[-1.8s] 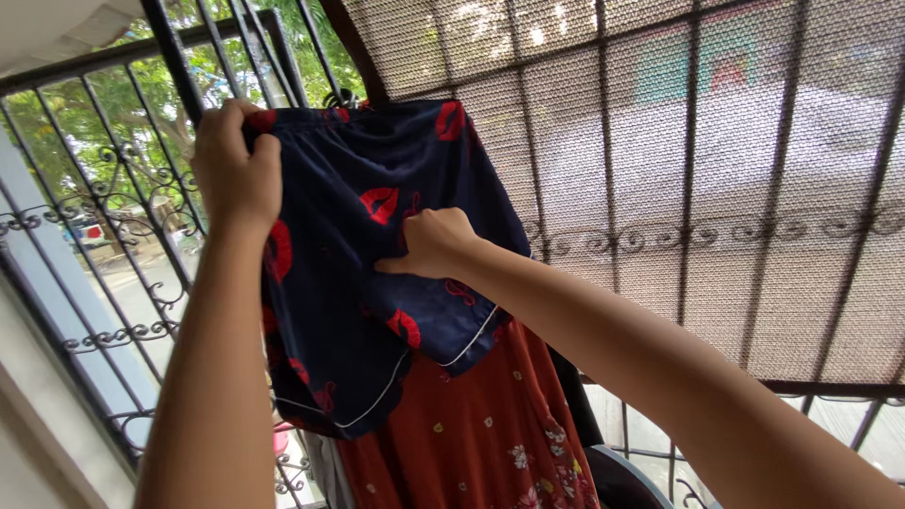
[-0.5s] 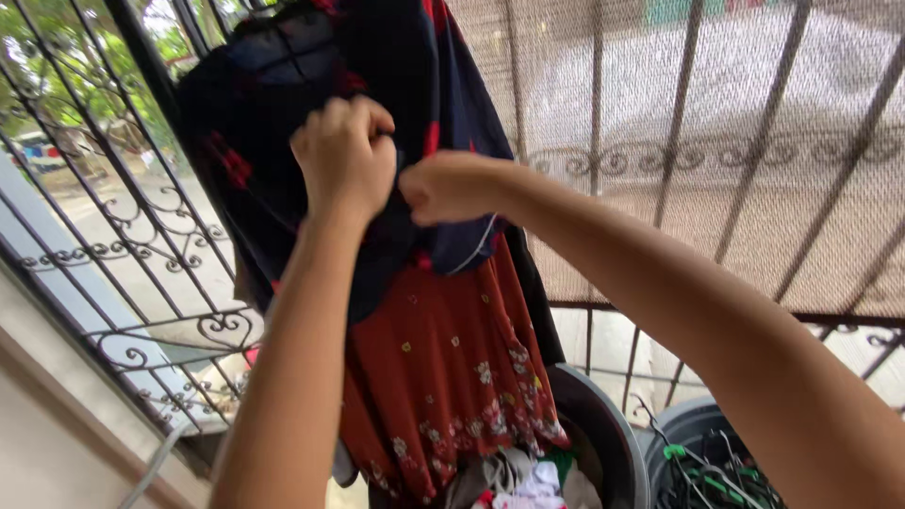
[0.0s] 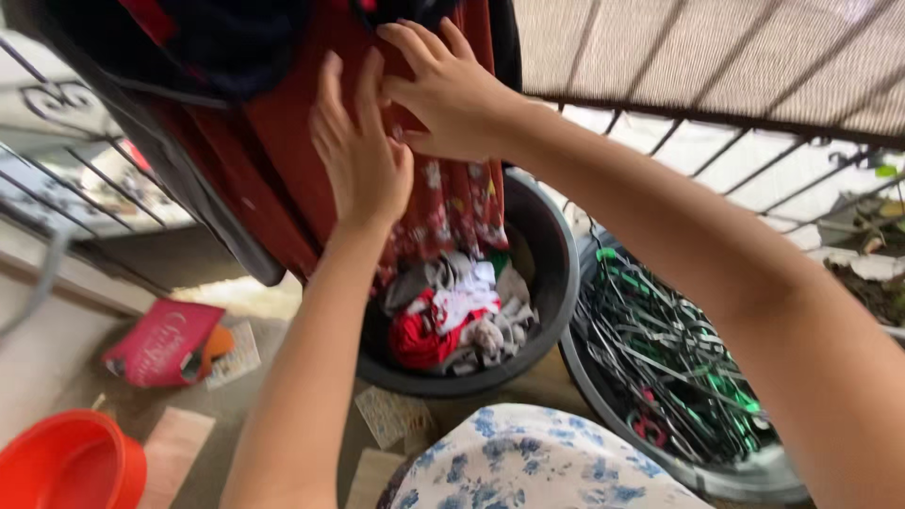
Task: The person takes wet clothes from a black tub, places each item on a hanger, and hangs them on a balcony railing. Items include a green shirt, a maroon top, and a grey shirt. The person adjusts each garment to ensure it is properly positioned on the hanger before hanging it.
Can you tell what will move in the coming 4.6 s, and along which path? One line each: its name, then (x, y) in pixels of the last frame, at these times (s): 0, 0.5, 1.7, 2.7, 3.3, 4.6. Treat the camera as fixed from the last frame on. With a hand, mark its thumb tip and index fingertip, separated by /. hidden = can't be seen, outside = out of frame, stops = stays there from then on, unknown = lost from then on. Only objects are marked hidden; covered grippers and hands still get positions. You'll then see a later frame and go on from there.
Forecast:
green shorts: (498, 263) (498, 263) (498, 263) (518, 174) (557, 133) (507, 142)
maroon floral dress: (339, 156) (339, 156) (365, 185) (349, 187) (343, 168) (343, 168)
white garment: (464, 294) (464, 294) (509, 261) (515, 239) stops
left hand: (398, 146)/(371, 72) (465, 341)/(462, 301) (443, 204)/(441, 207) (421, 245)/(400, 210) (505, 245)/(525, 249) (495, 273)/(500, 276)
right hand: (415, 148)/(401, 116) (519, 307)/(515, 288) (518, 318)/(516, 305) (492, 298)/(508, 302) (545, 272)/(542, 255) (531, 282)/(528, 266)

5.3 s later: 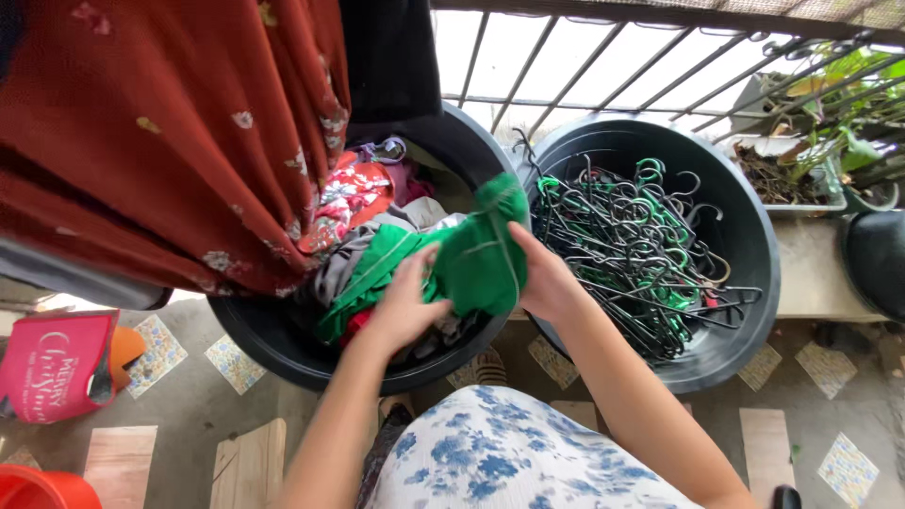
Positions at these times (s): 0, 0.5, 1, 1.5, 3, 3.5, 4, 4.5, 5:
green shorts: (452, 266) (450, 256) (469, 272) (477, 262) (474, 280) (466, 279) (442, 267) (474, 258) (454, 286)
black plastic hanger: hidden hidden hidden (659, 271) (813, 242) (720, 283) (823, 252) (685, 200) (491, 202)
left hand: (450, 306)/(437, 246) (426, 276)/(417, 260) (440, 225)/(438, 212) (603, 246)/(607, 235) (599, 276)/(623, 242) (609, 258)/(615, 242) (557, 257)/(544, 233) (429, 172)/(433, 167) (448, 168)/(444, 149)
right hand: (515, 231)/(480, 238) (505, 189)/(493, 194) (533, 240)/(540, 221) (657, 275)/(659, 275) (814, 213)/(814, 245) (747, 259)/(731, 292) (844, 245)/(833, 255) (698, 192)/(698, 201) (500, 189)/(509, 211)

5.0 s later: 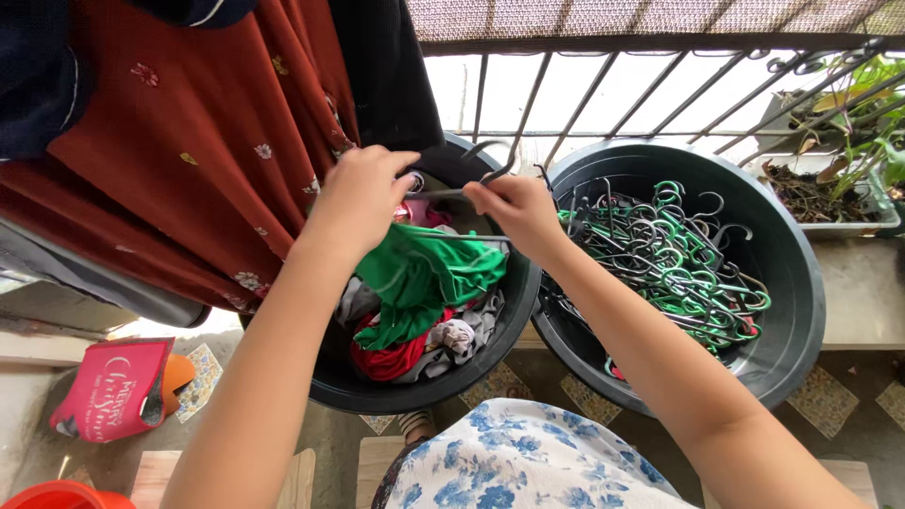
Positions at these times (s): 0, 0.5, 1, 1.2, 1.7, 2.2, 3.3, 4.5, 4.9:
green shorts: (421, 276) (412, 277) (404, 290) (401, 297) (423, 254) (445, 243) (452, 250) (468, 251) (488, 251)
black plastic hanger: (460, 201) (459, 163) (458, 113) (465, 118) (414, 153) (448, 185) (470, 179) (496, 220) (499, 191)
left hand: (410, 169)/(410, 154) (381, 185)/(368, 188) (367, 177)/(358, 182) (375, 175)/(365, 184) (327, 204)/(315, 207) (355, 227)/(338, 228) (373, 203)/(368, 178) (373, 187)/(383, 182) (420, 184)/(423, 164)
right hand: (470, 190)/(484, 212) (512, 181)/(535, 170) (409, 273)/(396, 257) (411, 281)/(399, 275) (544, 226)/(518, 197) (586, 170)/(556, 175) (510, 179)/(516, 171) (556, 228)/(541, 210) (570, 201)/(580, 196)

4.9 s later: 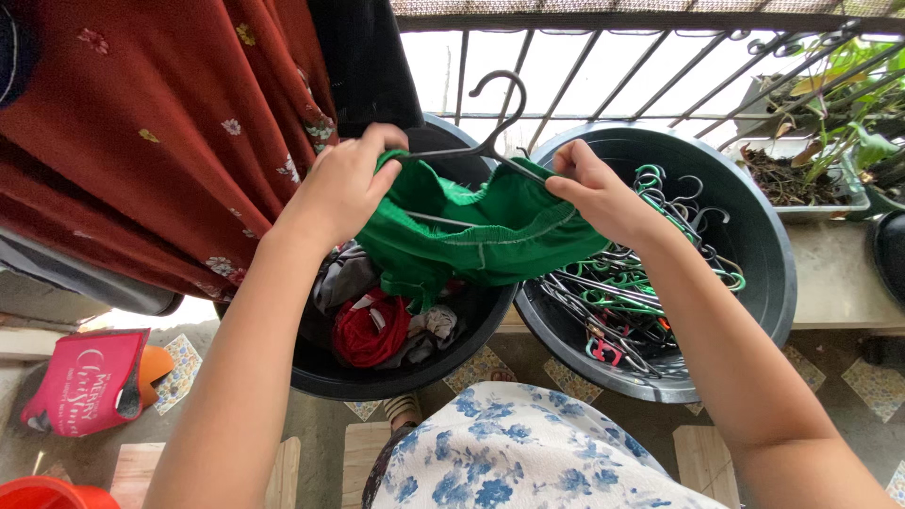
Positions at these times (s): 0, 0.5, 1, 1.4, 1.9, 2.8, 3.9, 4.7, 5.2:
green shorts: (467, 233) (459, 205) (446, 209) (441, 211) (435, 207) (420, 204) (404, 195) outside outside
black plastic hanger: (478, 170) (457, 149) (445, 149) (440, 142) (425, 144) (418, 128) (393, 105) hidden hidden
left hand: (395, 163)/(397, 141) (362, 157)/(362, 142) (354, 144)/(363, 121) (331, 146)/(334, 137) (340, 165)/(323, 174) (319, 169)/(319, 158) (270, 150)/(268, 144) unknown
right hand: (551, 181)/(560, 175) (615, 169)/(615, 154) (540, 156)/(544, 144) (541, 137)/(542, 129) (543, 104)/(530, 90) (511, 111)/(491, 94) (516, 113)/(518, 68) outside unknown

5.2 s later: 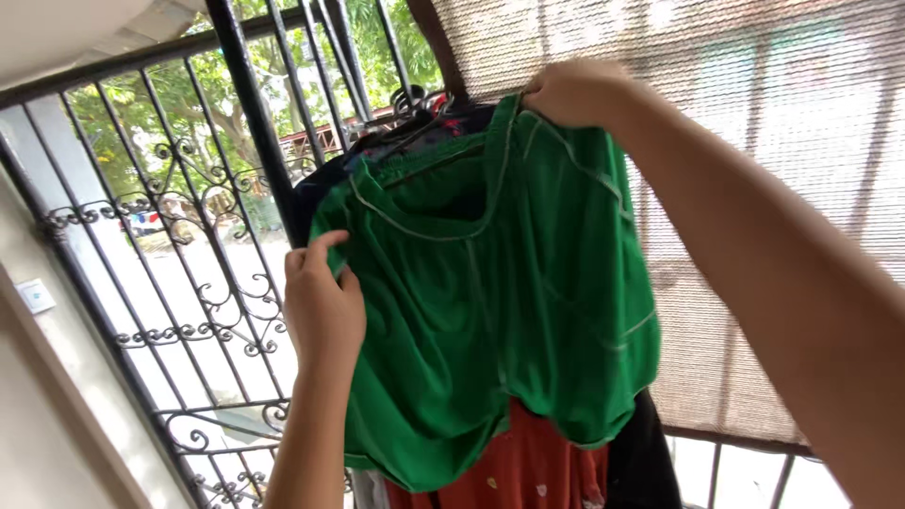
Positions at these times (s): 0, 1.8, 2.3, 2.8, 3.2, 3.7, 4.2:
green shorts: (481, 290) (475, 274) (492, 311) (486, 277) (503, 271) (501, 275) (541, 277)
black plastic hanger: (431, 141) hidden hidden hidden (461, 120) (448, 108) hidden
left hand: (342, 268)/(338, 235) (309, 474)/(305, 461) (469, 168)/(469, 171) (455, 143)/(454, 154) (488, 153)/(479, 122) (465, 155)/(459, 125) (430, 140)/(436, 111)
right hand: (525, 99)/(530, 96) (509, 148)/(521, 150) unknown

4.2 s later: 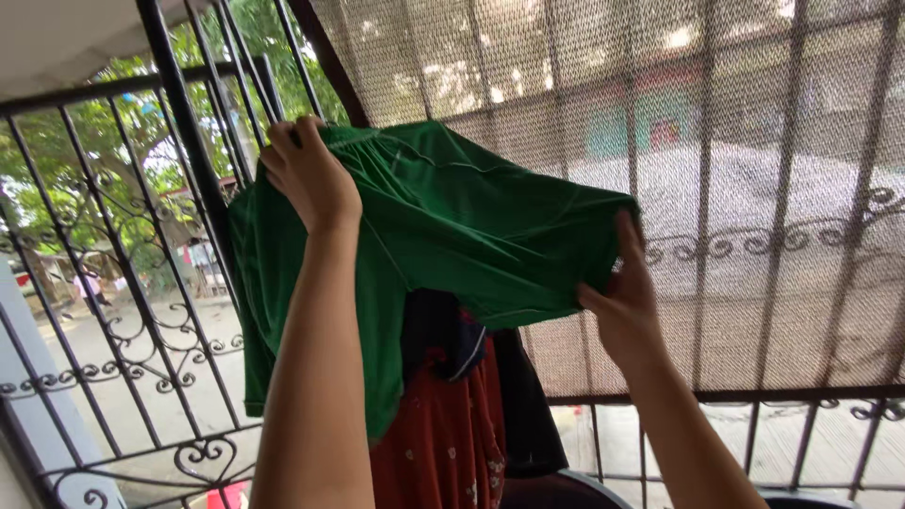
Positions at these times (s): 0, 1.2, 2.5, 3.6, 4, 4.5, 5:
green shorts: (403, 247) (369, 265) (380, 274) (398, 265) (348, 279) (344, 379) (344, 379)
left hand: (313, 151)/(314, 129) (339, 197)/(339, 200) (331, 220)/(324, 203) (281, 195)/(281, 165) (361, 284)/(361, 250) outside/(514, 494) outside
right hand: (576, 293)/(618, 216) (400, 168)/(388, 160) (388, 206)/(371, 159) (542, 291)/(528, 295) (501, 354)/(522, 334) outside/(561, 502) outside

